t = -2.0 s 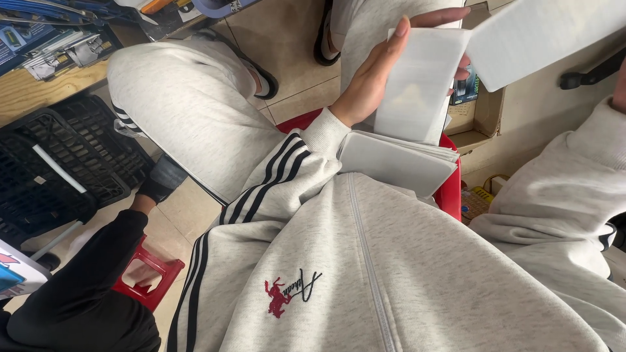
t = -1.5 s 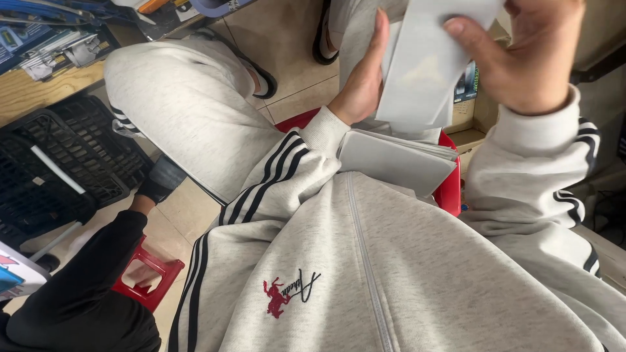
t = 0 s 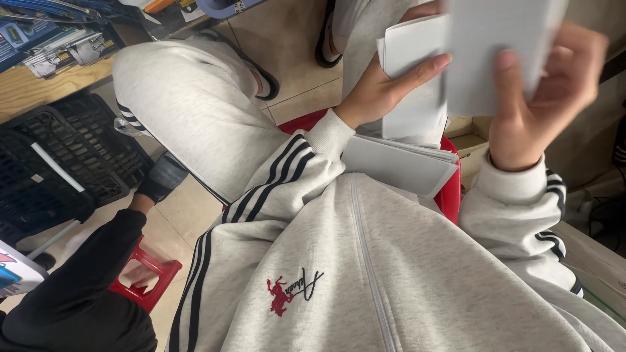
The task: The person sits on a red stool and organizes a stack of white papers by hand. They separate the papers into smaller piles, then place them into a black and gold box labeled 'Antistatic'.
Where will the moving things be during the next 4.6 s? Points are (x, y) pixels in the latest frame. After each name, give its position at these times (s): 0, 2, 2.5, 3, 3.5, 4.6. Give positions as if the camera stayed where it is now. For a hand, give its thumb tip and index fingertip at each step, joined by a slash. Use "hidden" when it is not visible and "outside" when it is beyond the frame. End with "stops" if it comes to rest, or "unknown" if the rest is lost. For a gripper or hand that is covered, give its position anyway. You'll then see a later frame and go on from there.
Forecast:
stack of white papers: (415, 76) (408, 99) (417, 76) (420, 79) (402, 92) (402, 88)
white paper sheet: hidden (448, 57) (422, 71) hidden hidden hidden
white paper sheet: hidden hidden hidden (536, 82) (456, 61) hidden
left hand: (441, 58)/(443, 14) (415, 53)/(427, 38) (421, 49)/(462, 53) (429, 39)/(459, 19) (422, 56)/(437, 39) (416, 57)/(435, 46)

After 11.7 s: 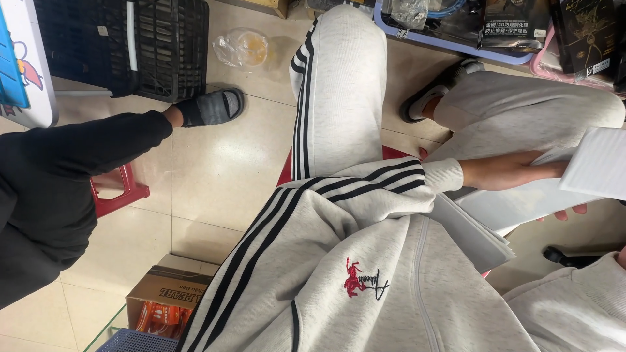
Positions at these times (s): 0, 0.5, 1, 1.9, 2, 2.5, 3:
stack of white papers: (528, 196) (528, 198) (532, 183) (563, 188) (550, 187) (556, 186) (541, 174)
white paper sheet: hidden hidden outside (588, 200) (596, 202) hidden hidden
left hand: (574, 170)/(588, 200) (572, 170)/(592, 198) (564, 156)/(592, 173) (602, 162)/(596, 181) (580, 160)/(571, 178) (585, 163)/(586, 191) (567, 152)/(567, 170)

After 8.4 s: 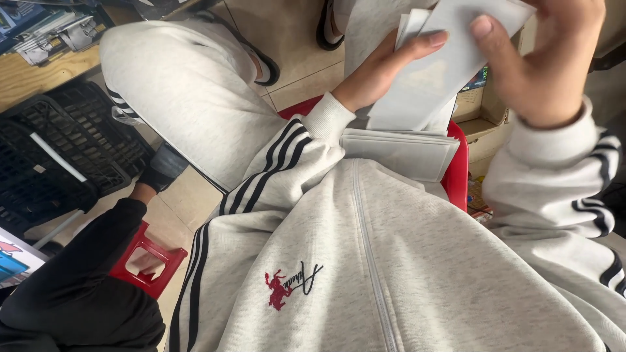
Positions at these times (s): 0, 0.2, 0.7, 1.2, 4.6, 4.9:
stack of white papers: (416, 78) (434, 61) (429, 68) (417, 83) (421, 78) (432, 77)
white paper sheet: hidden hidden (498, 121) (458, 33) hidden hidden
left hand: (433, 40)/(452, 33) (433, 34)/(483, 45) (440, 41)/(475, 9) (446, 50)/(462, 38) (453, 51)/(478, 23) (455, 43)/(490, 19)
right hand: (478, 14)/(508, 8) (423, 129)/(456, 115) (530, 112)/(548, 108) (516, 33)/(542, 23) unknown

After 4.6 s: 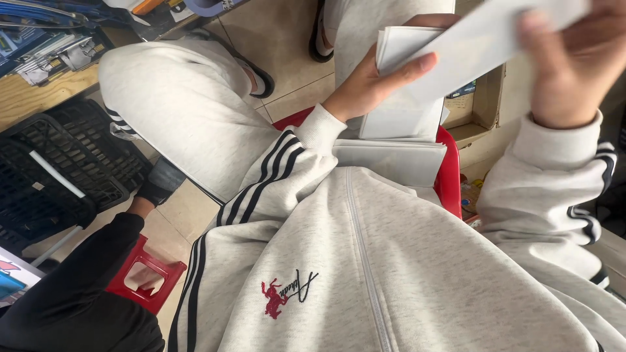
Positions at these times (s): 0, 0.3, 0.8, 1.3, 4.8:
stack of white papers: (405, 86) (414, 85) (414, 82) (416, 73) (404, 80)
left hand: (432, 60)/(454, 34) (432, 53)/(464, 29) (431, 50)/(465, 30) (429, 44)/(463, 22) (420, 46)/(433, 32)

